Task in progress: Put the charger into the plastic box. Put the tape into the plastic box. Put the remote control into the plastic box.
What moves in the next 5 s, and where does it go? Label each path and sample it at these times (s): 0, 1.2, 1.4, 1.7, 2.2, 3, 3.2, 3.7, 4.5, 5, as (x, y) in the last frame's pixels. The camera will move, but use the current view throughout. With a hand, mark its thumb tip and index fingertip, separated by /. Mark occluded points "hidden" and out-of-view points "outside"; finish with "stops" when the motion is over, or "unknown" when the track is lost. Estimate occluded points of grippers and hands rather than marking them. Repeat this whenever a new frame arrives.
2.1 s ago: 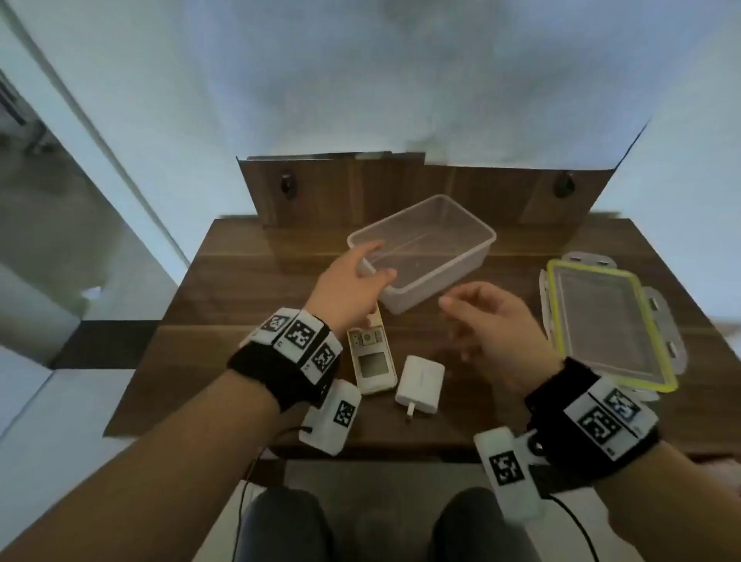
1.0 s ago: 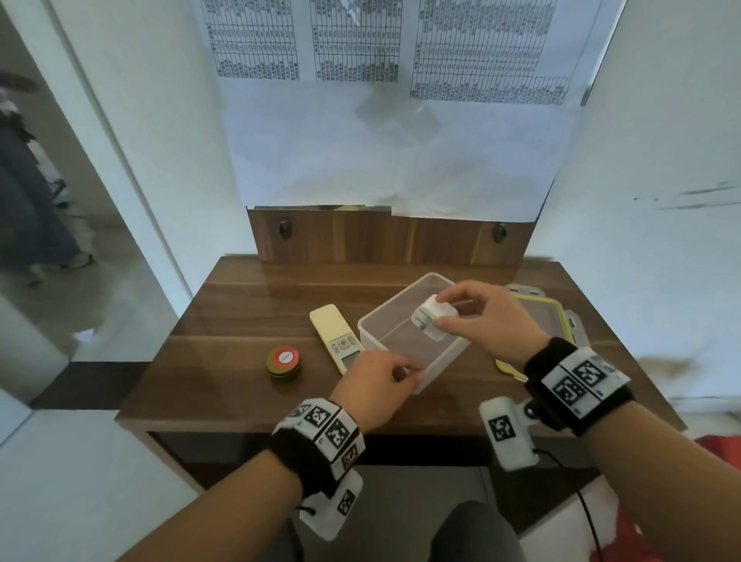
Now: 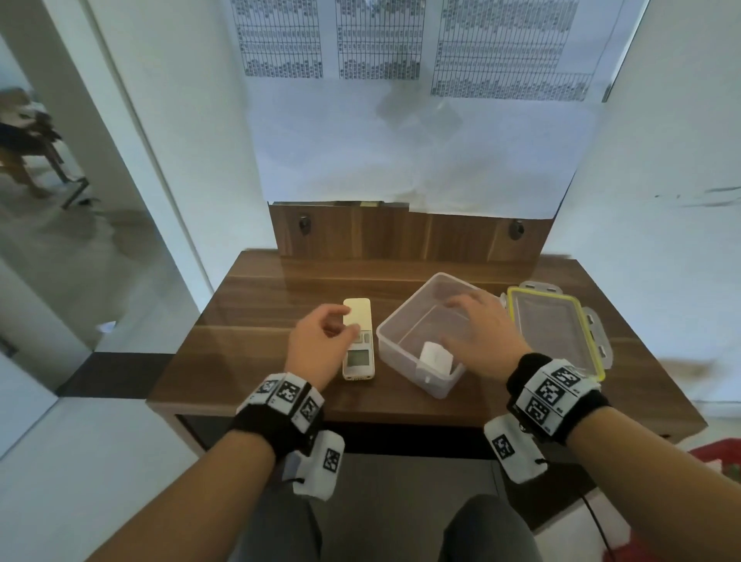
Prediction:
clear plastic box: (438, 333) (421, 359) stops
tape roll with red label: hidden (427, 317) (430, 326) (434, 346) (453, 351) (461, 350) stops
white remote control: (358, 338) (358, 338) (358, 338) (358, 338) (358, 338) (358, 338) (359, 338) (357, 335) (420, 341) (421, 366)
left hand: (357, 324)/(351, 308) (441, 324)/(432, 299) (433, 343)/(433, 318) (419, 363)/(436, 334) (426, 362)/(437, 339) (355, 308)/(342, 299) (368, 335)/(340, 297) (370, 337)/(345, 307) (437, 340)/(442, 304) (438, 357)/(425, 326)
right hand: (439, 340)/(441, 307) (435, 363)/(453, 301) (444, 367)/(455, 304) (447, 369)/(456, 304) (447, 360)/(457, 302) (451, 337)/(459, 300) (451, 337)/(460, 304) (447, 339)/(459, 306) (448, 333)/(457, 299) (448, 338)/(460, 304)

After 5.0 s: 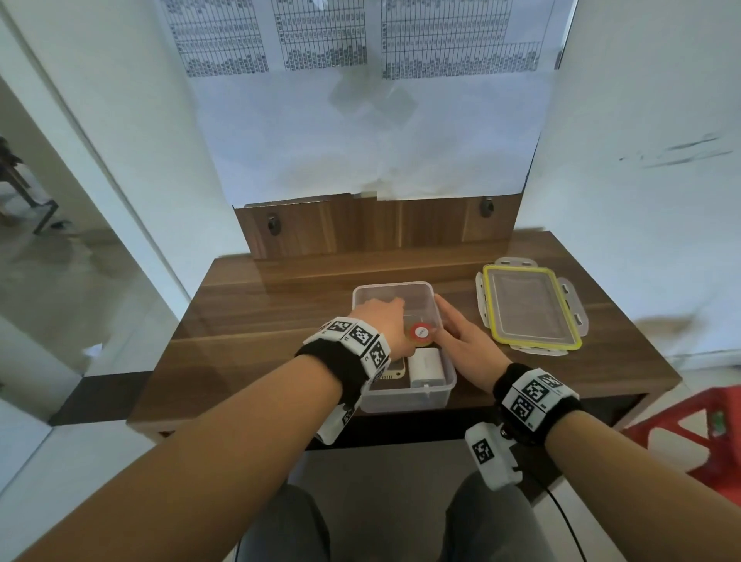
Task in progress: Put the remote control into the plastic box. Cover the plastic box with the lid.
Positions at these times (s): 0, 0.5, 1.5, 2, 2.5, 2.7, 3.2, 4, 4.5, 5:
clear plastic box: (402, 346) (402, 346) (405, 342) (399, 341) (385, 340) (387, 342) (386, 343) (389, 338) (404, 321) (401, 325)
white remote control: (393, 356) (391, 368) (356, 337) stops
clear lid with yellow rim: (531, 306) (531, 306) (524, 303) (508, 258) (427, 258) (401, 300) (390, 312) (387, 322) (404, 303) (400, 308)
left hand: (414, 344)/(401, 314) (407, 340)/(398, 331) (370, 333)/(357, 304) (364, 333)/(354, 312) (355, 340)/(329, 324) (348, 336)/(334, 327) (306, 268)/(305, 273) (347, 287)/(336, 281) (355, 302)/(338, 298) (346, 305)/(342, 302)
right hand: (423, 324)/(433, 289) (421, 325)/(432, 289) (525, 348)/(504, 333) (539, 257)/(518, 240) (498, 253)/(491, 245) (469, 302)/(456, 293) (448, 324)/(447, 319) (434, 337)/(447, 326) (455, 293)/(462, 283) (457, 301)/(462, 291)

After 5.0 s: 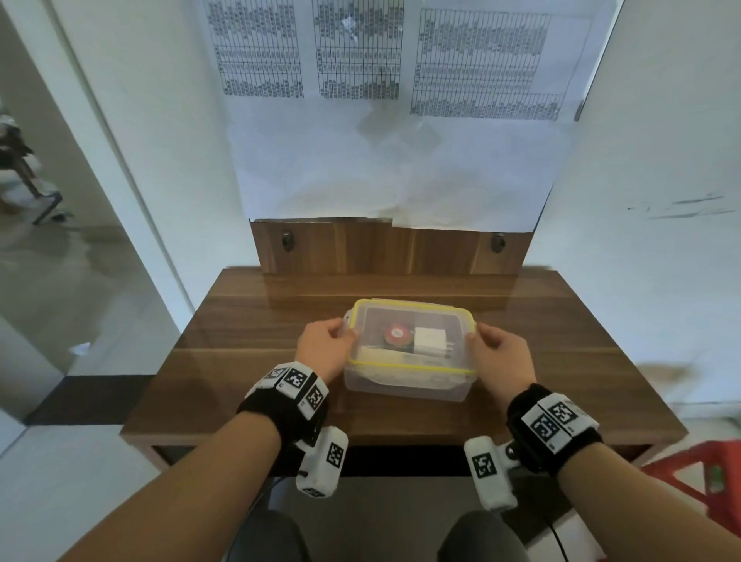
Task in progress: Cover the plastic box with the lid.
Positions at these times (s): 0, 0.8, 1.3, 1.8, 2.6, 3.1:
left hand: (357, 329)/(352, 325) (350, 324)/(335, 311) (350, 332)/(347, 326) (348, 328)/(357, 331) (344, 329)/(351, 352) (343, 328)/(351, 342)
right hand: (468, 334)/(473, 324) (467, 332)/(467, 325) (468, 337)/(467, 328) (471, 339)/(463, 331) (471, 341)/(468, 338) (465, 323)/(455, 321)

